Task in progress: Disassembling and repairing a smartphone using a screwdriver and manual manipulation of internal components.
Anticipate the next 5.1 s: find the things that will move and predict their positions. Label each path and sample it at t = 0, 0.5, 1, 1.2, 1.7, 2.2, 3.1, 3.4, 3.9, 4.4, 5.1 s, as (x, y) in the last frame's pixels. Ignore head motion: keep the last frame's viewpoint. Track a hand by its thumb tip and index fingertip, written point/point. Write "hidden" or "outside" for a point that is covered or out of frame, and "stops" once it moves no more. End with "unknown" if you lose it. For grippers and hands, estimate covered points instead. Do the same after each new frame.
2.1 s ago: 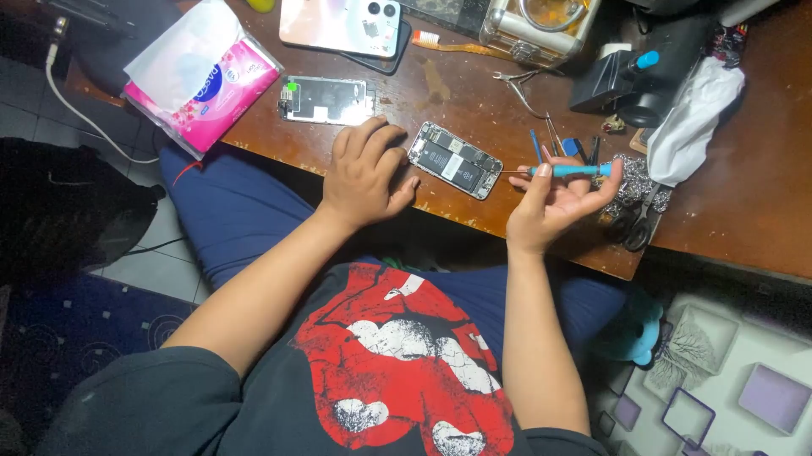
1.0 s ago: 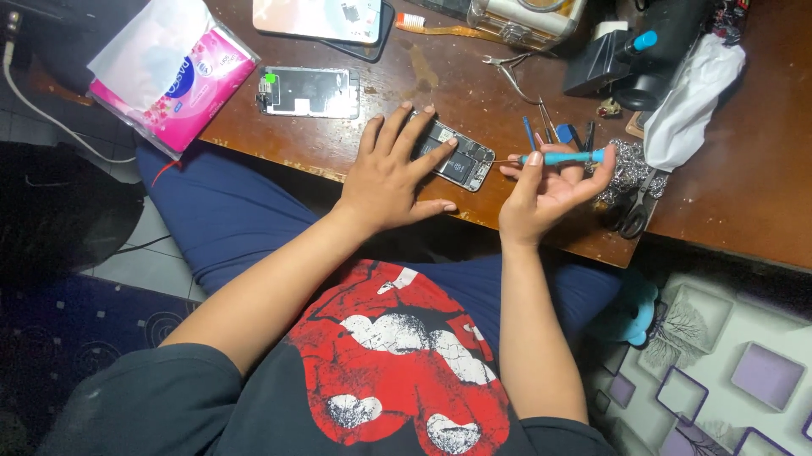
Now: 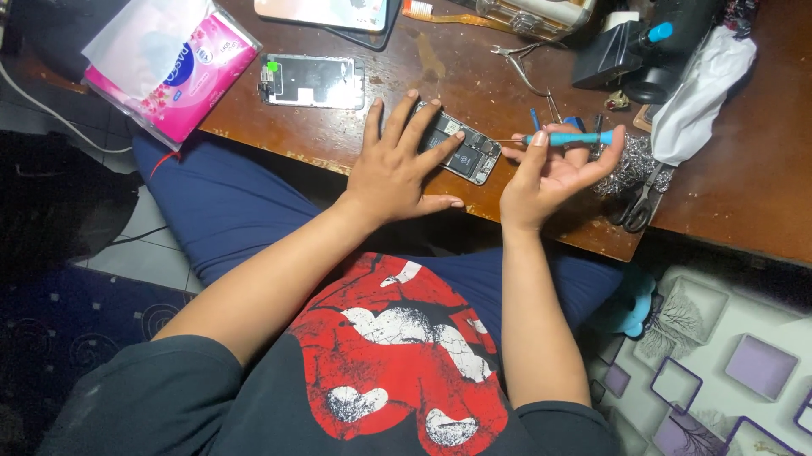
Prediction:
blue precision screwdriver: (563, 139) (512, 125) (504, 127) (504, 127) (500, 127) (484, 119) (470, 123) (479, 117) (475, 118) (473, 119) (518, 113)
right hand: (544, 134)/(623, 134) (493, 128)/(558, 112) (488, 130)/(550, 115) (489, 128)/(550, 115) (485, 131)/(535, 118) (479, 123)/(502, 104) (473, 127)/(490, 113) (473, 119)/(504, 110) (474, 122)/(502, 110) (471, 124)/(501, 112) (515, 119)/(519, 106)

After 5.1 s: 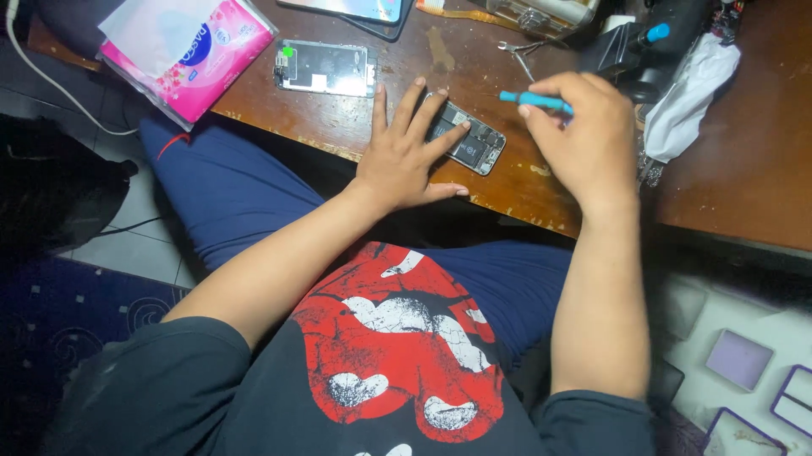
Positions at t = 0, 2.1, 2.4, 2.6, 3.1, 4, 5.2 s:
blue precision screwdriver: (530, 99) (532, 143) (532, 143) (532, 143) (532, 143) (532, 143) (509, 125)
left hand: (471, 194)/(470, 122) (368, 22)/outside (357, 3)/outside outside outside (366, 20)/outside (410, 144)/(412, 142)

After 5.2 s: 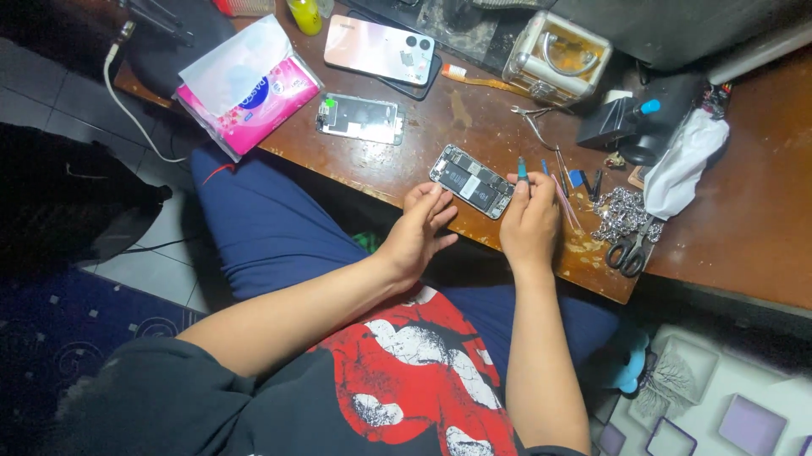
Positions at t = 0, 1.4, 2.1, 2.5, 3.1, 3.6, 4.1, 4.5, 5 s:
left hand: (435, 184)/(435, 183) (420, 73)/(416, 70) (414, 64)/(413, 66) (416, 64)/(410, 55) (402, 62)/(403, 64) (392, 55)/(392, 53) (410, 79)/(414, 68) (445, 168)/(453, 160) (450, 169)/(449, 157)

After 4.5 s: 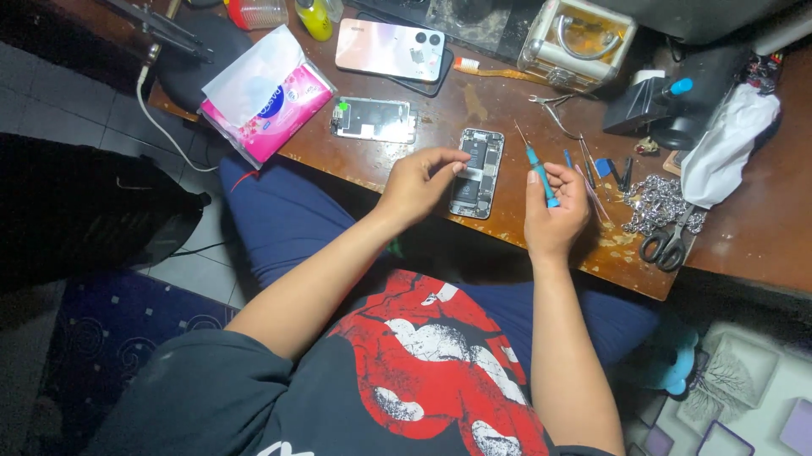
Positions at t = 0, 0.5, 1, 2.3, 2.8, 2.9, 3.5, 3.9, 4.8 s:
opened smartphone body with exposed battery: (477, 174) (477, 174) (477, 174) (477, 174) (477, 174) (477, 174) (477, 174) (480, 172) (480, 203)
blue precision screwdriver: (539, 174) (530, 163) (525, 140) stops
left hand: (459, 163)/(467, 154) (462, 163)/(462, 151) (470, 169)/(464, 119) (447, 169)/(460, 142) (444, 167)/(456, 135) (444, 167)/(458, 135) (460, 171)/(460, 162) (492, 184)/(456, 145) (481, 181)/(500, 168)
right hand: (537, 172)/(547, 165) (531, 176)/(535, 168) (489, 177)/(494, 164) (476, 143)/(476, 141) (479, 144)/(478, 141) (479, 143)/(478, 140) (495, 169)/(496, 166) (508, 173)/(511, 169) (502, 169)/(505, 166)

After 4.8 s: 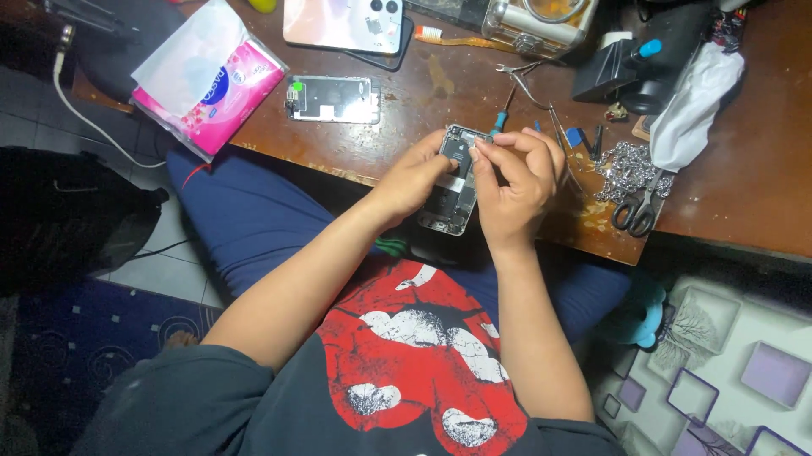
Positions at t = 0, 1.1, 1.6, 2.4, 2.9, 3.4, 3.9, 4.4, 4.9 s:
opened smartphone body with exposed battery: (454, 181) (459, 193) (463, 195) (467, 198) stops
left hand: (453, 160)/(472, 144) (458, 169)/(485, 149) (456, 162)/(468, 117) (460, 168)/(480, 124) (466, 149)/(490, 149) (458, 147)/(483, 150) (456, 147)/(482, 149) (462, 156)/(489, 151) (459, 154)/(484, 152)
right hand: (475, 146)/(478, 142) (475, 157)/(475, 149) (486, 158)/(487, 149) (478, 157)/(480, 150) (482, 159)/(477, 153) (477, 168)/(496, 151) (478, 172)/(502, 154) (485, 176)/(497, 177) (484, 172)/(495, 169)

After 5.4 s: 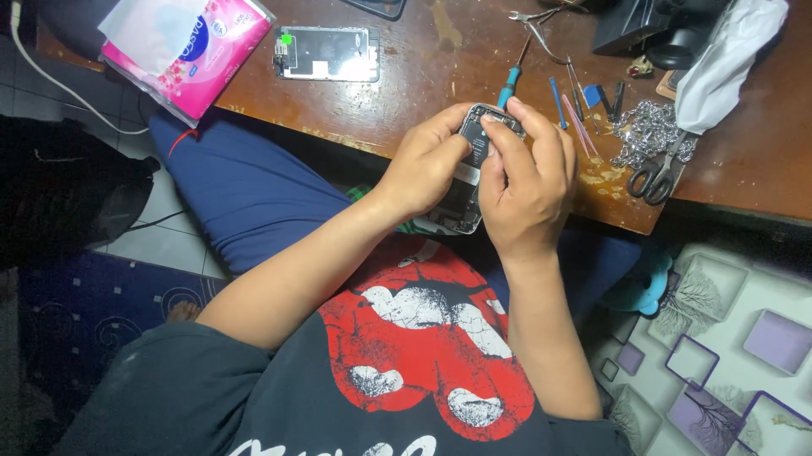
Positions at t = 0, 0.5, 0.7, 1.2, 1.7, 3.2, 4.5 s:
left hand: (464, 137)/(496, 104) (463, 135)/(494, 104) (466, 136)/(497, 103) (474, 142)/(507, 123) (480, 140)/(506, 119) (474, 126)/(485, 115) (501, 125)/(502, 128)
right hand: (501, 141)/(484, 121) (507, 141)/(480, 122) (495, 137)/(482, 125) (496, 130)/(499, 132) (494, 140)/(497, 140) (496, 136)/(503, 116) (509, 133)/(515, 127)

